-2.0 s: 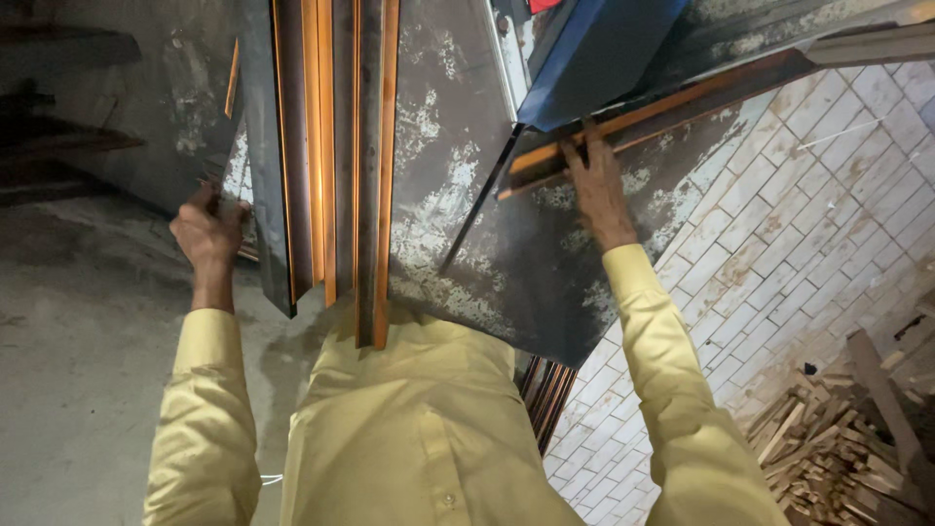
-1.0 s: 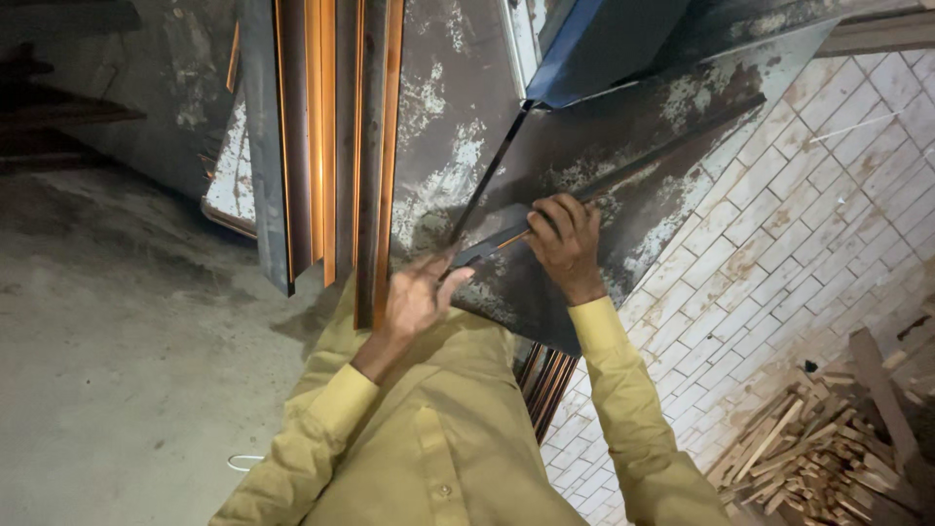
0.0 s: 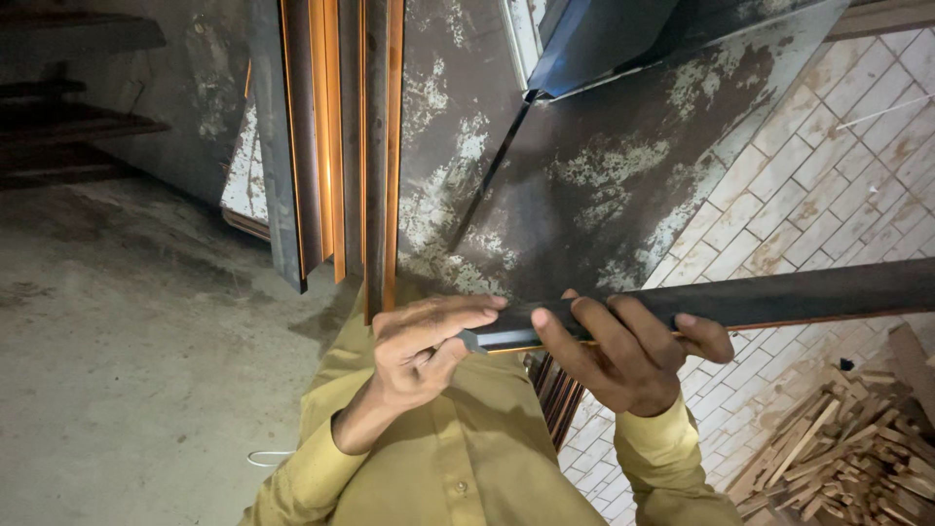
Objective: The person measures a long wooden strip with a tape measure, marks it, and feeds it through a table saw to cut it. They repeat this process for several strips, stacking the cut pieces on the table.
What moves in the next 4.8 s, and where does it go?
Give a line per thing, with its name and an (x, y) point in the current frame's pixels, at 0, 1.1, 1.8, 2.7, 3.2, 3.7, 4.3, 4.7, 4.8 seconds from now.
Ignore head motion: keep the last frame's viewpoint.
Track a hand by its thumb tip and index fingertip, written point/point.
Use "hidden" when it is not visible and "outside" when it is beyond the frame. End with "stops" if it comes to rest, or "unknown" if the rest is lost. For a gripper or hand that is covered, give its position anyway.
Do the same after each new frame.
brown and orange frame moulding strip: (701, 305) (630, 167) (663, 85) (651, 88) (673, 75) (664, 67) stops
left hand: (473, 335)/(488, 311) (474, 209)/(471, 201) (609, 124)/(614, 98) (628, 99)/(644, 73) (631, 103)/(645, 73) (643, 84)/(636, 77) (642, 82)/(635, 79) (634, 83)/(630, 79) (630, 86)/(632, 76)
right hand: (568, 307)/(537, 314) (599, 195)/(593, 151) (663, 97)/(670, 58) unknown

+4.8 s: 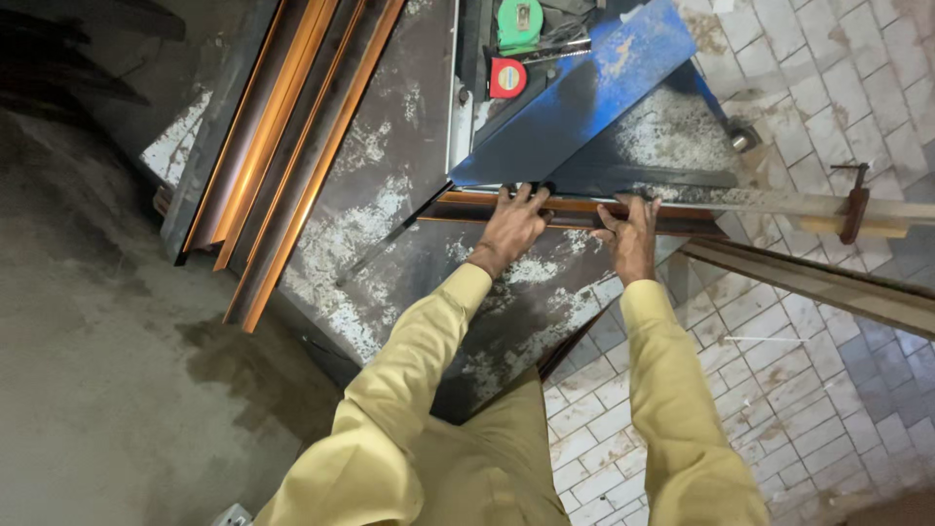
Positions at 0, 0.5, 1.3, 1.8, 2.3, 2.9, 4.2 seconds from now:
brown and orange frame moulding strip: (571, 213) (567, 211) (568, 210) (571, 210) (574, 211) (577, 212) (639, 226)
left hand: (544, 220)/(551, 213) (545, 221)/(553, 212) (539, 224)/(551, 211) (537, 222)/(552, 208) (535, 218)/(550, 206) (535, 221)/(544, 213) (513, 219)/(532, 209)

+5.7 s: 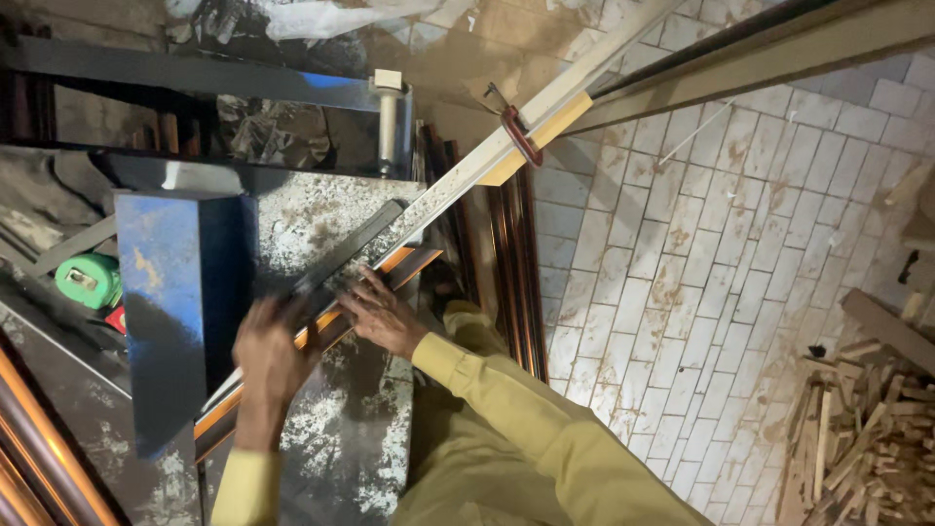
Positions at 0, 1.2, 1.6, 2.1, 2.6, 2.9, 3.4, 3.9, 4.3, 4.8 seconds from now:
brown and orange frame moulding strip: (318, 333) (437, 209) (437, 209) (437, 209) (437, 209) (437, 209) (437, 209) (303, 323) (299, 332) (301, 339)
red C-clamp: (520, 134) (515, 134) (515, 130) (512, 137) (521, 149) (507, 150) (316, 241) stops
pale wooden stop block: (536, 139) (540, 141) (540, 141) (540, 142) (537, 141) (535, 156) (500, 203) (484, 202) (478, 203) (462, 204)
left hand: (319, 324)/(309, 297) (528, 83)/(506, 91) (490, 104)/(500, 87) (531, 72)/(491, 71) (528, 138)/(536, 132) (463, 150)/(478, 135) (353, 292)/(349, 258) (398, 299)/(394, 274) (383, 301)/(387, 282) (388, 295)/(387, 279)
right hand: (346, 321)/(335, 301) (519, 143)/(539, 126) (515, 146)/(539, 124) (513, 143)/(536, 122) (492, 160)/(558, 114) (492, 179)/(562, 134) (468, 217)/(541, 185) (454, 221)/(511, 175) (449, 221)/(506, 172) (432, 223)/(493, 174)

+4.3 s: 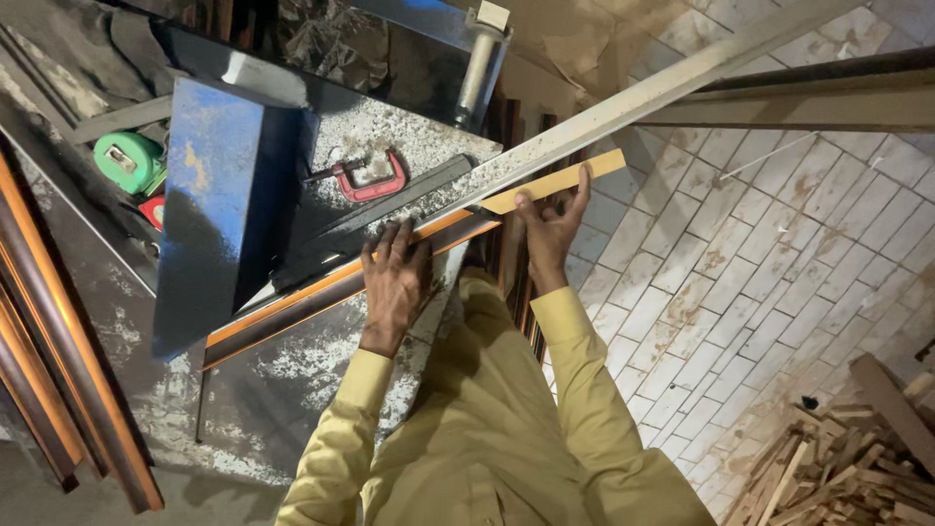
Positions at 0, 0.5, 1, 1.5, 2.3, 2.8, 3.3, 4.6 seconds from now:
brown and orange frame moulding strip: (345, 281) (339, 286) (339, 286) (338, 287) (383, 271) stops
red C-clamp: (370, 178) (370, 178) (370, 178) (370, 178) (393, 170) (493, 161) hidden (502, 166)
left hand: (420, 258)/(427, 239) (427, 253)/(429, 236) (426, 253)/(429, 236) (429, 253)/(432, 236) (405, 191)/(386, 155) (472, 177)/(489, 176) (501, 193)/(525, 189) (502, 115)/(470, 111)
right hand: (514, 193)/(589, 155) (496, 191)/(575, 154) (492, 187)/(555, 160) (481, 171)/(537, 177) (477, 173)/(516, 182) (478, 177)/(521, 180) (495, 187)/(520, 174) (475, 175)/(564, 183)

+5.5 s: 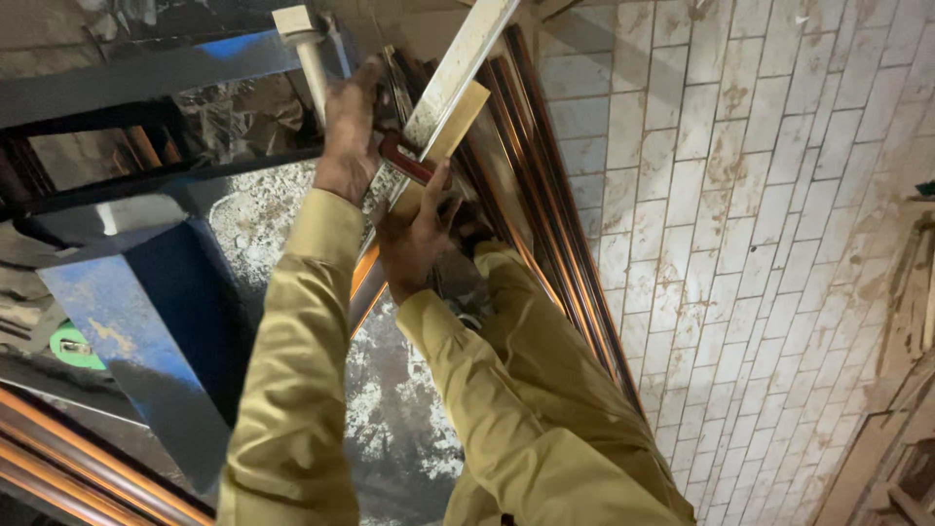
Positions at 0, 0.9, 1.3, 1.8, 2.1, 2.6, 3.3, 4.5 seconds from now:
pale wooden stop block: (444, 143) (440, 148) (444, 144) (441, 147) (443, 151) (443, 147) (441, 146) (409, 187)
left hand: (357, 52)/(374, 52) (365, 123)/(372, 108) (384, 76)/(367, 97) (379, 63)/(348, 89) (387, 65)/(374, 97) (382, 57)/(368, 68) (353, 65)/(347, 82) (408, 440)/(392, 424)
right hand: (374, 188)/(453, 146) (375, 186)/(452, 142) (375, 189)/(453, 144) (368, 190)/(449, 141) (375, 184)/(453, 138) (372, 194)/(451, 146) (374, 191)/(449, 143) (360, 232)/(429, 180)

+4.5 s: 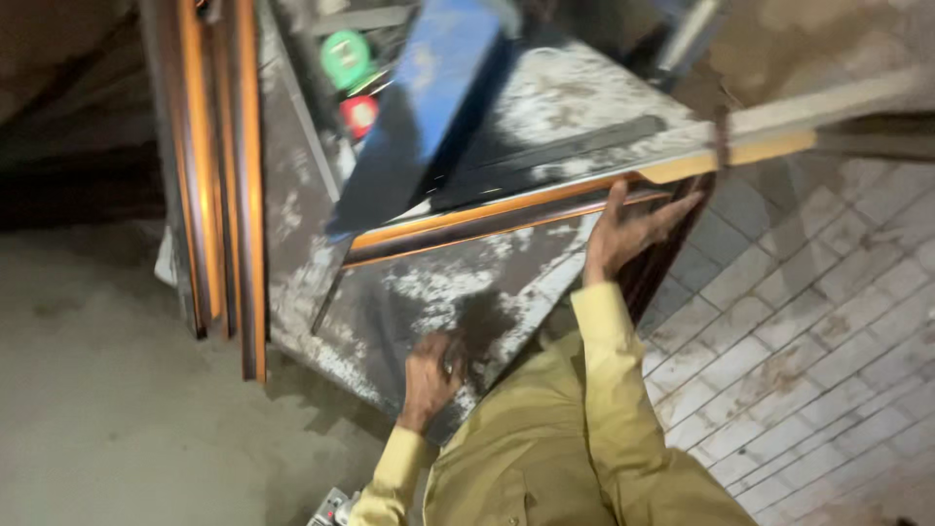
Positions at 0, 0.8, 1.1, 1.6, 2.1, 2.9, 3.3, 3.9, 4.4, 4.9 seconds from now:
brown and orange frame moulding strip: (504, 216) (522, 189) (522, 195) (525, 192) (526, 200) (521, 205) (529, 205) (550, 202) (559, 204) (574, 193)
left hand: (459, 351)/(459, 328) (434, 253)/(437, 243) (428, 251)/(430, 247) (440, 248)/(442, 237) (474, 237)/(495, 211) (467, 240)/(481, 221) (480, 243)/(471, 245) (510, 262)/(502, 236) (391, 379)/(407, 352) (350, 409)/(351, 406)
right hand: (615, 170)/(708, 179) (484, 227)/(534, 188) (485, 231)/(526, 195) (483, 225)/(557, 189) (481, 226)/(571, 192) (529, 201)/(593, 185) (525, 206)/(593, 186) (438, 233)/(495, 206) (440, 248)/(510, 208) (456, 238)/(529, 197)

